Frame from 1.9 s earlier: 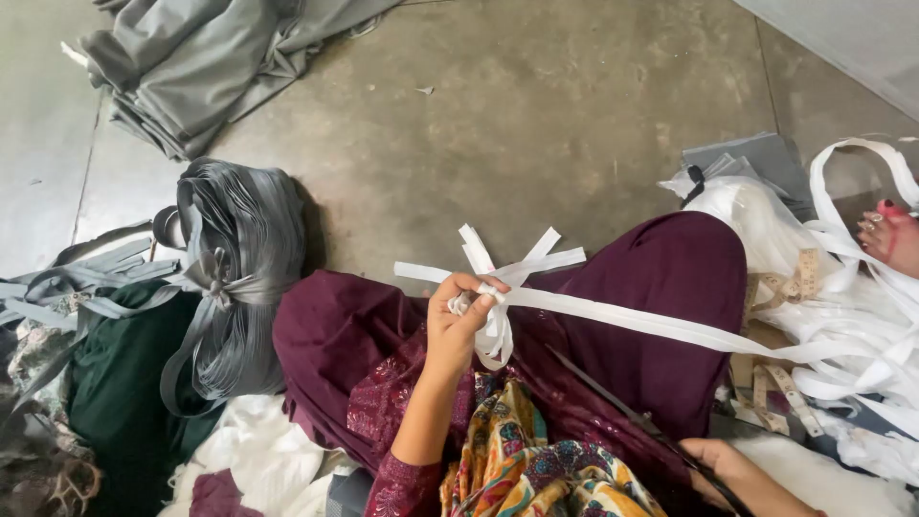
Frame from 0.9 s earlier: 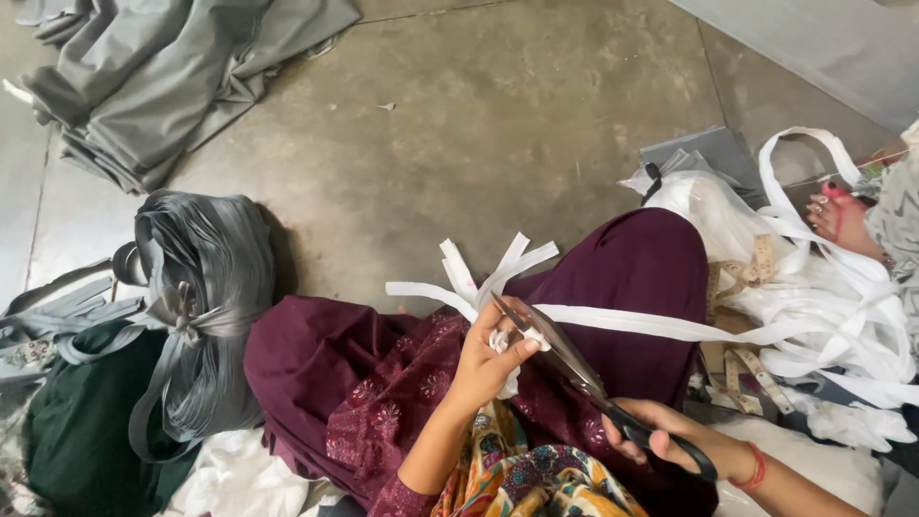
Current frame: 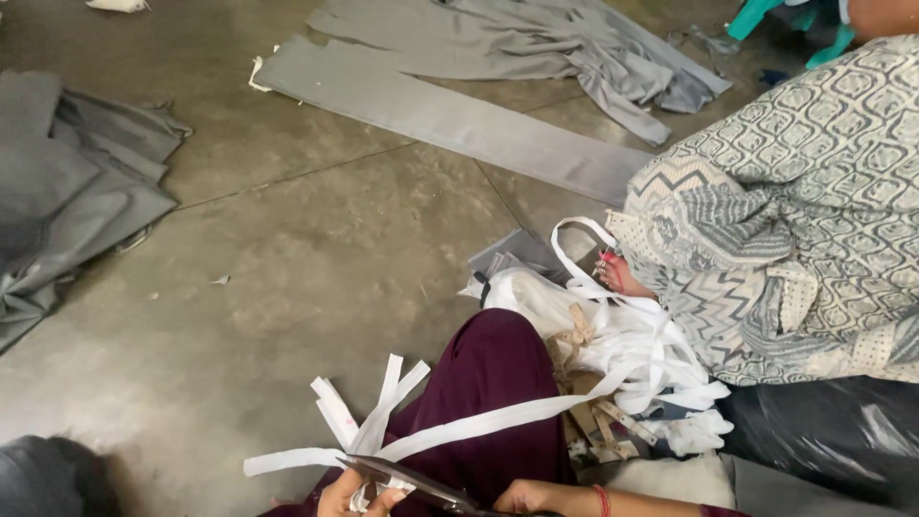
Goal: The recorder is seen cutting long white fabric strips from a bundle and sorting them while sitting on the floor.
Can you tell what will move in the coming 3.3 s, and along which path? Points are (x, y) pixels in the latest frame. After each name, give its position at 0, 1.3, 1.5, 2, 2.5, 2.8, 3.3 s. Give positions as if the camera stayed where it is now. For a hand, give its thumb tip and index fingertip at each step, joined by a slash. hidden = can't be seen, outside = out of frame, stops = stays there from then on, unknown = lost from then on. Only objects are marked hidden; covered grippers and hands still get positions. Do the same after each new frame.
large black-handled scissors: hidden outside (548, 502) stops
bunch of cut white strips: (362, 448) (341, 466) (343, 465) (356, 463) (366, 461) (377, 463) (373, 470)
long white fabric strip: (510, 416) (494, 414) (488, 415) (506, 415) (521, 414) (518, 407) (511, 413)
left hand: (398, 490)/(389, 461) (314, 479)/(307, 465) (320, 482)/(314, 472) unknown

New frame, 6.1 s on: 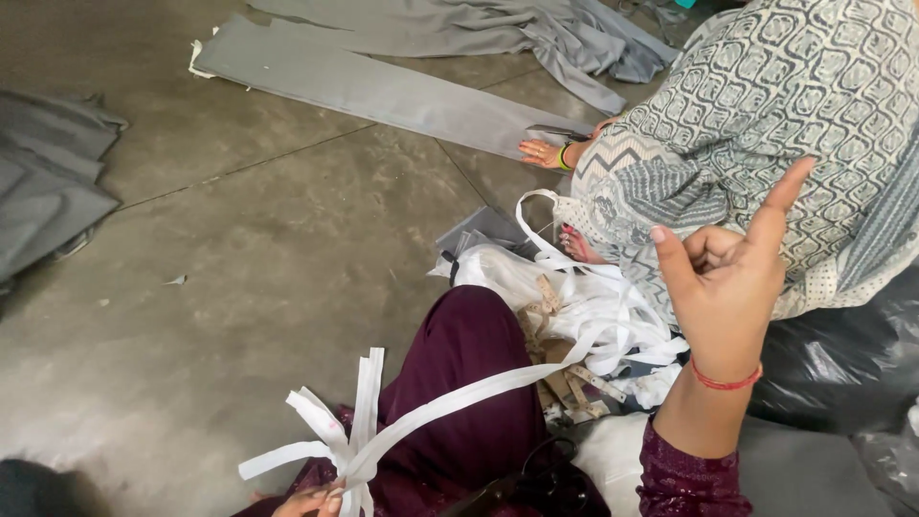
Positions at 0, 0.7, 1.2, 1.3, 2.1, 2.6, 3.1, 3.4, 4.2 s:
bunch of cut white strips: (349, 457) (348, 457) (325, 501) (321, 510) outside outside outside (256, 516) outside
long white fabric strip: (481, 389) (452, 397) (422, 456) (428, 442) (413, 387) (416, 374) (421, 366) (422, 364) (474, 288)
right hand: (667, 231)/(809, 183) (445, 409)/(448, 382) (400, 489)/(397, 477) (425, 463)/(405, 451) (530, 335)/(521, 331) (538, 312)/(536, 308) (547, 302)/(549, 298) (548, 300)/(544, 293) (557, 275)/(558, 266)

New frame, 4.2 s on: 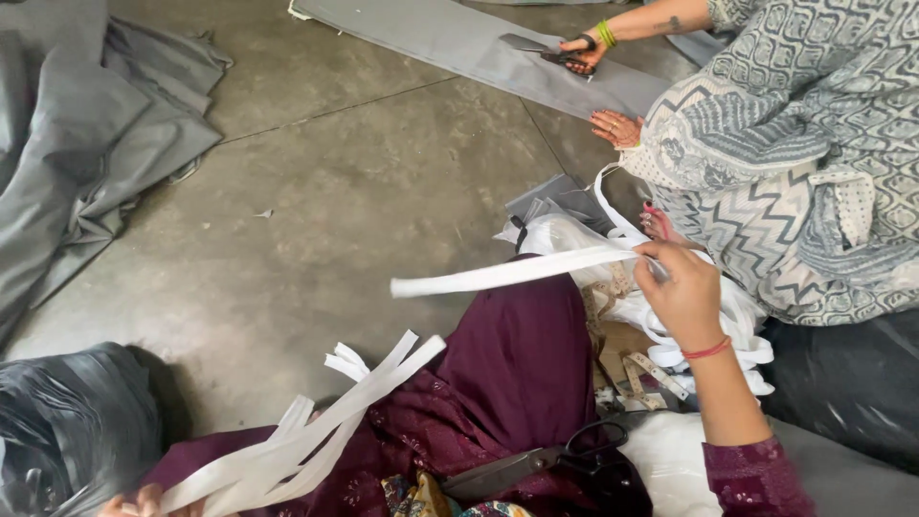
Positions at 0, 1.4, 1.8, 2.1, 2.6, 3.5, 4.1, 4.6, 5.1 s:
large black-handled scissors: (543, 458) (543, 458) (543, 458) (543, 458) (543, 458) (555, 430) (520, 454) (497, 443) (511, 435)
bunch of cut white strips: (294, 445) (395, 393) (384, 397) (337, 429) (359, 399) (368, 387) (375, 386) (387, 387) (390, 386)
long white fabric strip: (546, 266) (551, 358) (463, 333) (464, 293) (492, 331) (498, 330) (496, 327) (502, 322) (507, 319)
left hand: (146, 488)/(160, 487) (444, 391)/(447, 391) (385, 415)/(386, 411) (261, 440)/(262, 440) (344, 393)/(343, 391) (377, 385)/(375, 384) (403, 387)/(397, 385) (442, 407)/(438, 386) (438, 409)/(428, 392)
right hand: (638, 261)/(641, 252) (454, 391)/(441, 383) (494, 312)/(493, 306) (555, 264)/(555, 248) (596, 487)/(584, 473) (592, 467)/(600, 459) (584, 466)/(565, 489) (567, 451)/(541, 480) (555, 460)/(558, 468)

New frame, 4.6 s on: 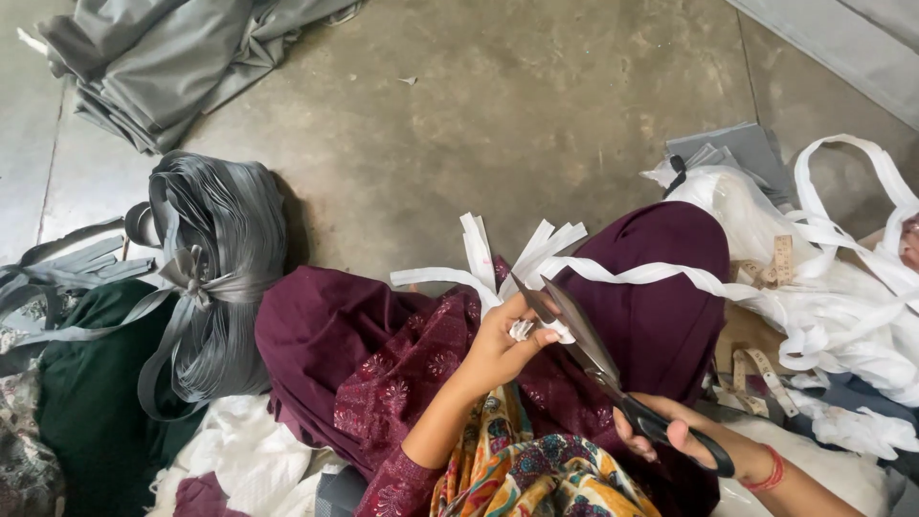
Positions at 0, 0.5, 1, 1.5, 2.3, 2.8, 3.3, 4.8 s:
large black-handled scissors: (609, 388) (611, 385) (638, 406) (617, 409) stops
bunch of cut white strips: (505, 294) (506, 295) (495, 283) (488, 286) (437, 337) (396, 346) (397, 346) (386, 345)
long white fabric strip: (653, 271) (656, 270) (652, 273) (649, 270) (536, 366) (563, 343) (573, 317) (569, 309)
left hand: (556, 333)/(557, 312) (548, 333)/(542, 314) (511, 296)/(519, 284) (489, 293)/(487, 283) (384, 325)/(371, 318) (309, 323)/(297, 315) (309, 321)/(296, 315) (293, 317)/(283, 311)
right hand: (686, 424)/(630, 438) (651, 427)/(643, 434) (653, 456)/(668, 443) (625, 403)/(622, 380) (551, 392)/(567, 393) (675, 387)/(698, 386) (705, 391)/(709, 381) (709, 367)/(722, 362)

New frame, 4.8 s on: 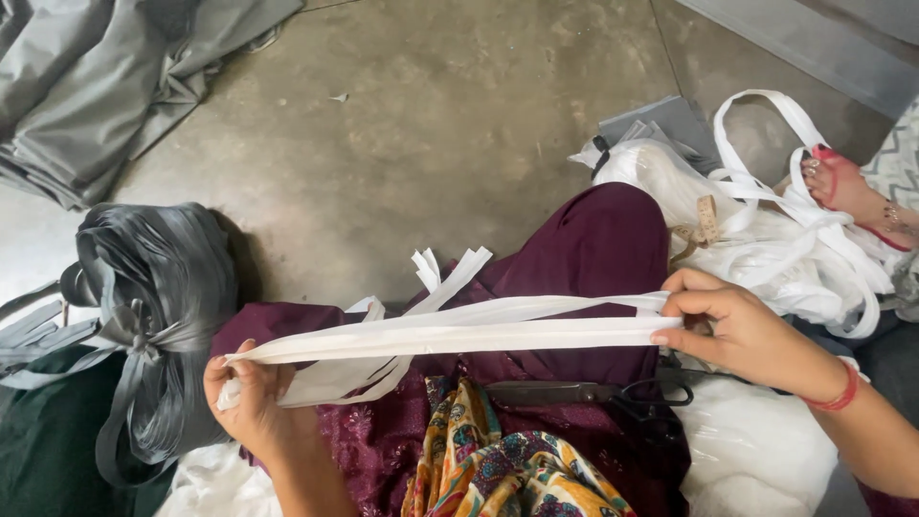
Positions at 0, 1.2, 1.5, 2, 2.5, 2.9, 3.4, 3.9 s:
bunch of cut white strips: (345, 373) (353, 372) (353, 372) (347, 366) (351, 365) (351, 364) (318, 353) (422, 314)
long white fabric strip: (517, 307) (529, 313) (538, 304) (539, 309) (538, 308) (537, 312) (577, 266) (556, 289)
left hand: (239, 364)/(228, 358) (220, 355)/(229, 351) (223, 353)/(228, 348) (218, 348)/(216, 347) (232, 342)/(235, 339) (233, 335)/(239, 332) (184, 358)/(179, 351) (387, 311)/(388, 293)
right hand: (660, 342)/(672, 334) (702, 293)/(697, 286) (709, 288)/(713, 280) (711, 299)/(710, 294) (708, 297)/(705, 291) (710, 301)/(703, 298) (716, 293)/(708, 287) (612, 317)/(606, 303)

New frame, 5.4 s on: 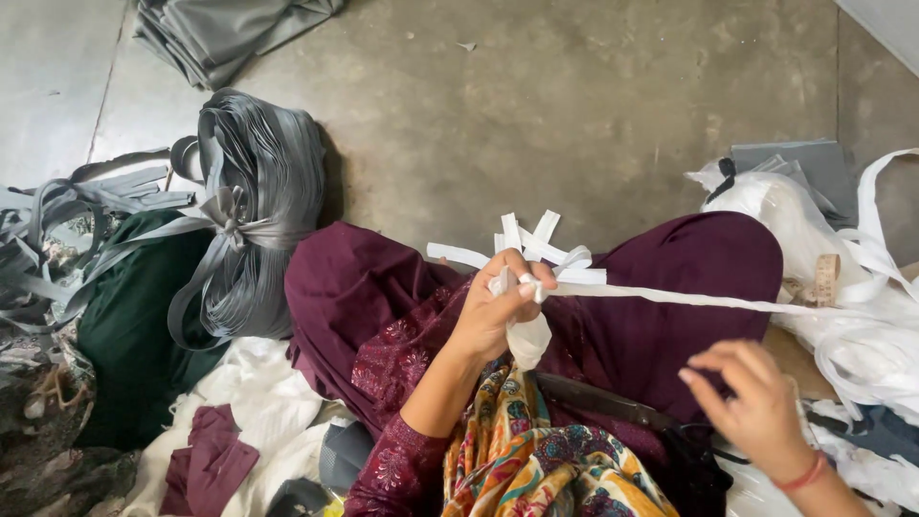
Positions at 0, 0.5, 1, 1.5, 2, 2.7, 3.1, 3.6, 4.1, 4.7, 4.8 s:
large black-handled scissors: (635, 412) (635, 412) (642, 417) (652, 428) (640, 441) (649, 446) (649, 450) (649, 451) (644, 445) stops
bunch of cut white strips: (526, 287) (516, 282) (520, 287) (521, 283) (546, 278) (552, 283) stops
long white fabric strip: (682, 299) (700, 274) (702, 272) (702, 270) (713, 280) (729, 278) stops
left hand: (529, 285)/(521, 281) (488, 254)/(484, 247) (468, 240)/(460, 241) (469, 238)/(461, 233) (567, 297)/(563, 292) (583, 317)/(577, 309) (582, 319)/(570, 308) (582, 319)/(571, 307) (598, 335)/(583, 309) (595, 337)/(599, 324) (599, 341)/(603, 328)
right hand: (683, 376)/(699, 364) (688, 475)/(678, 446) (691, 472)/(690, 447) (662, 470)/(682, 458) outside/(665, 468) outside/(661, 464) outside/(658, 467) outside/(662, 468) (690, 516)/(645, 452) outside/(654, 457) (701, 515)/(648, 454)

